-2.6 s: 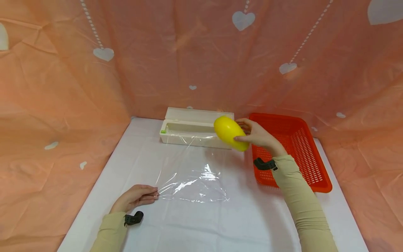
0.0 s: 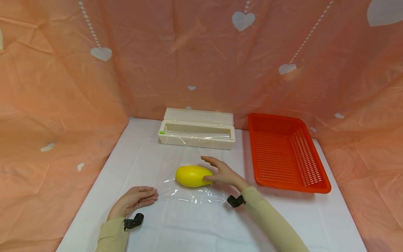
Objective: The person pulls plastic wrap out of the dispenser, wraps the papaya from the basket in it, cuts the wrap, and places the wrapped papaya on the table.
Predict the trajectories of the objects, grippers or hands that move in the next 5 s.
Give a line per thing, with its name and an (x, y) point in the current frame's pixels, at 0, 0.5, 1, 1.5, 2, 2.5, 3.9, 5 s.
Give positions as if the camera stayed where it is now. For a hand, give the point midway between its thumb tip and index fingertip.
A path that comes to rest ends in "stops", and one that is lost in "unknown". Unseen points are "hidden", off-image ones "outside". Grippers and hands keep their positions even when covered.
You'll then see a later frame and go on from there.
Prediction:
yellow papaya: (194, 176) (194, 176) (194, 176) (194, 176) (194, 176) (194, 171) (196, 159) (197, 164)
clear plastic wrap sheet: (192, 175) (192, 175) (192, 175) (192, 175) (192, 171) (192, 166) (196, 158) (195, 162)
left hand: (153, 193) (152, 188) (150, 186) (152, 185) (152, 188) (152, 178) (164, 155) (163, 156)
right hand: (199, 168) (209, 185) (219, 200) (222, 197) (222, 191) (223, 183) (223, 159) (220, 162)

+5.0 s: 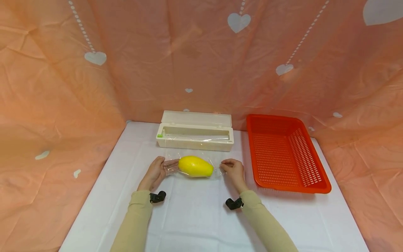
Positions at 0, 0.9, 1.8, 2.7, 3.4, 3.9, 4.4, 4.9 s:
yellow papaya: (196, 167) (193, 166) (194, 163) (195, 161) (195, 159) (195, 160) (196, 156) (197, 152)
clear plastic wrap sheet: (194, 165) (192, 164) (193, 161) (194, 160) (195, 158) (195, 158) (196, 155) (197, 152)
left hand: (161, 160) (160, 161) (178, 165) (182, 157) (182, 157) (181, 157) (182, 154) (183, 151)
right hand: (219, 164) (197, 172) (199, 167) (198, 164) (200, 163) (202, 161) (205, 156) (207, 150)

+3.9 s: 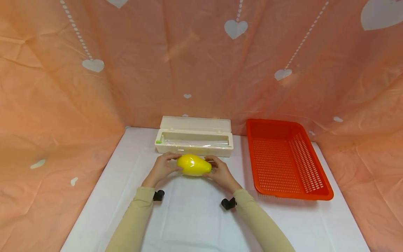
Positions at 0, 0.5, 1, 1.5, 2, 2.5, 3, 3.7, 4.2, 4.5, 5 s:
yellow papaya: (194, 165) (195, 162) (196, 157) (197, 156) (195, 156) (196, 155) (195, 154) (195, 156) stops
clear plastic wrap sheet: (194, 164) (195, 160) (196, 157) (196, 157) (195, 156) (195, 155) (195, 154) (195, 156) stops
left hand: (180, 162) (181, 160) (182, 156) (176, 159) (171, 157) (169, 156) (170, 154) (174, 154) (174, 154) (173, 154) (172, 158)
right hand: (201, 167) (205, 162) (206, 155) (209, 155) (209, 156) (210, 155) (210, 151) (210, 155) (213, 155) (217, 155) (212, 157)

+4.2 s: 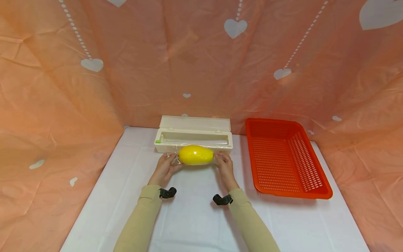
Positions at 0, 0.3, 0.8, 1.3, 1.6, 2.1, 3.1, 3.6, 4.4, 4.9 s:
clear plastic wrap sheet: (195, 155) (194, 154) (193, 156) (194, 157) (194, 156) (195, 157) (183, 151) stops
left hand: (173, 153) (173, 154) (172, 158) (172, 157) (169, 159) (168, 158) (161, 154) (153, 153) (154, 144) (157, 142)
right hand: (212, 155) (216, 154) (211, 156) (212, 158) (213, 158) (214, 159) (217, 168) (203, 159) (187, 128) (171, 129)

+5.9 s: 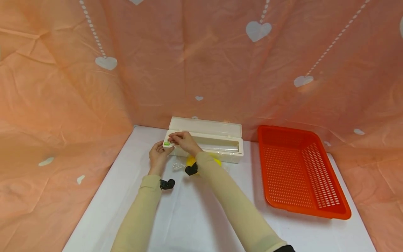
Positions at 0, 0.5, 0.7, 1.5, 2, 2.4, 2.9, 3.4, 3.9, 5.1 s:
green slide cutter: (167, 143) (167, 143) (167, 143) (168, 143) (174, 143) (174, 143) (193, 148) (205, 149) (204, 148) (224, 151)
right hand: (168, 137) (165, 141) (165, 141) (168, 143) (173, 143) (172, 143) (191, 146) (203, 145) (199, 142) (219, 145)

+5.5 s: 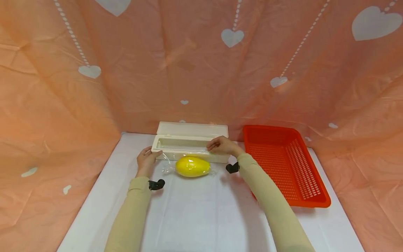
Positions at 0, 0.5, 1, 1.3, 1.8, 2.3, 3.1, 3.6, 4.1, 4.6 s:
green slide cutter: (212, 152) (217, 152) (225, 152) stops
left hand: (154, 149) (155, 149) (155, 149) (154, 149) (153, 149) (153, 156) (161, 159) (170, 162) (169, 165) (165, 160)
right hand: (206, 151) (215, 153) (223, 152) (221, 150) (215, 142) (215, 160) (217, 165) (206, 166) (207, 167) (209, 163)

